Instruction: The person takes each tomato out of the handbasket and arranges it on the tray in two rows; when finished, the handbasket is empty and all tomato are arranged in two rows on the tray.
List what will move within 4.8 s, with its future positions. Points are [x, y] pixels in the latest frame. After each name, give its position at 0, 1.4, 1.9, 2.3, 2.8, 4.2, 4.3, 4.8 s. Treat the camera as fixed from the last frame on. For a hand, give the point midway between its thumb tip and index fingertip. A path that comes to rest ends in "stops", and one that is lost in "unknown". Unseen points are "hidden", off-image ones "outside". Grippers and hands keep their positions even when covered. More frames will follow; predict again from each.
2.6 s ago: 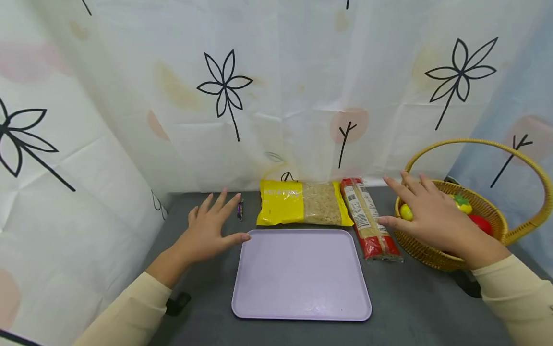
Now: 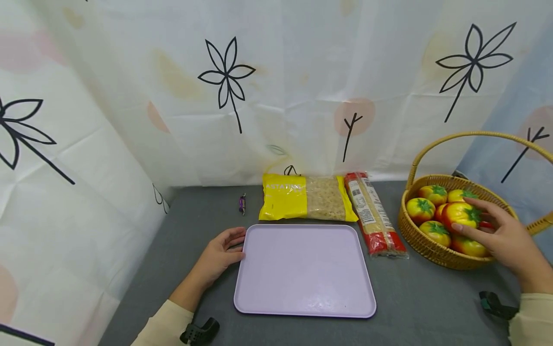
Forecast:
yellow-red tomato: [460, 217] [375, 229] [341, 236] [321, 230] [295, 227] [259, 234] stops
right hand: [461, 210] [371, 231] [335, 240] [314, 233] [287, 229] [252, 235] stops

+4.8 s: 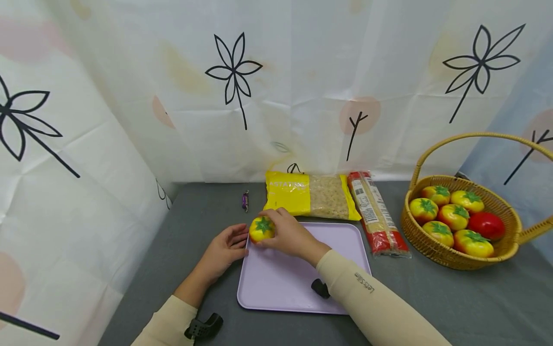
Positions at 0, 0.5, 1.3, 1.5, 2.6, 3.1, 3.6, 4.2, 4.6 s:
right hand: [256, 230] [270, 225] [315, 214] [336, 206] [440, 175] [464, 179] [456, 198] [440, 217] [434, 230]

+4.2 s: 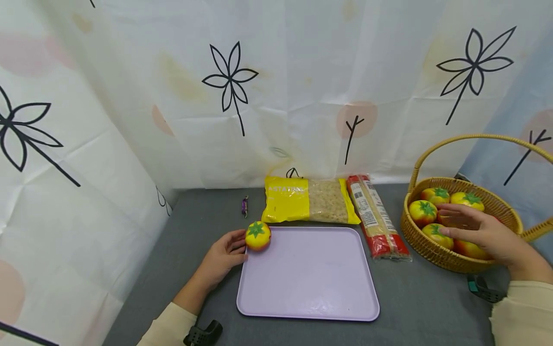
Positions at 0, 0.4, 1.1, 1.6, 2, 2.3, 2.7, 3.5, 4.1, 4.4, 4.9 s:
yellow-red tomato: [437, 236] [436, 235] [437, 222] [441, 208] [426, 202] [413, 202] [379, 211] [332, 233] [304, 231] [294, 232] [288, 236]
right hand: [439, 218] [434, 232] [437, 219] [442, 203] [428, 199] [414, 198] [380, 208] [329, 232] [300, 231] [290, 232] [283, 238]

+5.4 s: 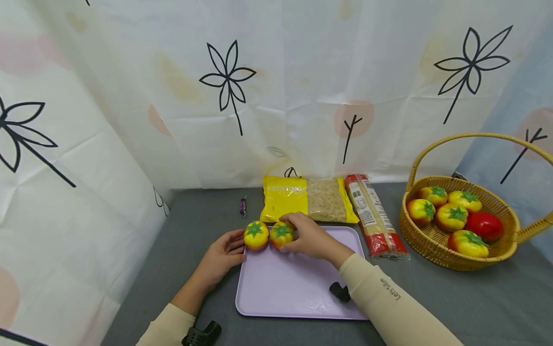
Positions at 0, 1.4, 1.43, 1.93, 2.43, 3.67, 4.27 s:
right hand: [279, 235] [294, 213] [296, 212] [332, 204] [378, 196] [446, 185] [422, 199]

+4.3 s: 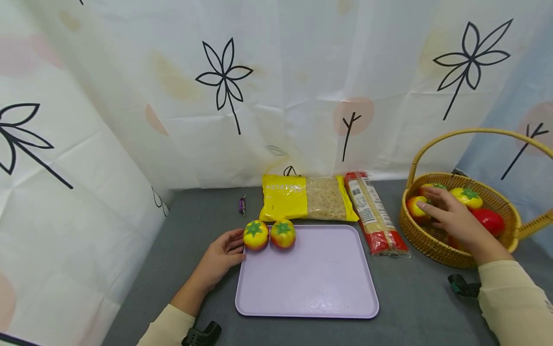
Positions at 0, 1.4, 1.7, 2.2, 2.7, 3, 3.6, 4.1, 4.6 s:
yellow-red tomato: [419, 209] [422, 204] [423, 204] [422, 199] [399, 198] [376, 205] [332, 221] [316, 222] [311, 230]
right hand: [423, 197] [422, 198] [425, 197] [423, 194] [398, 193] [374, 200] [328, 218] [311, 220] [304, 228]

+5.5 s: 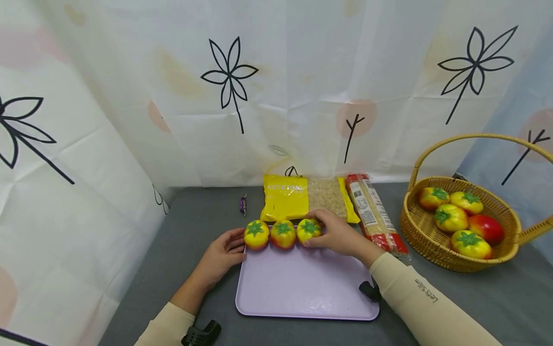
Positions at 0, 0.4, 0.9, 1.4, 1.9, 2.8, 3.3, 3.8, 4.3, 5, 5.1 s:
yellow-red tomato: [472, 244] [472, 244] [472, 244] [472, 244] [472, 244] [472, 244] [472, 244] [472, 244] [461, 243] [453, 238] [454, 237]
right hand: [303, 230] [304, 229] [312, 221] [325, 214] [354, 211] [421, 203] [467, 203] unknown

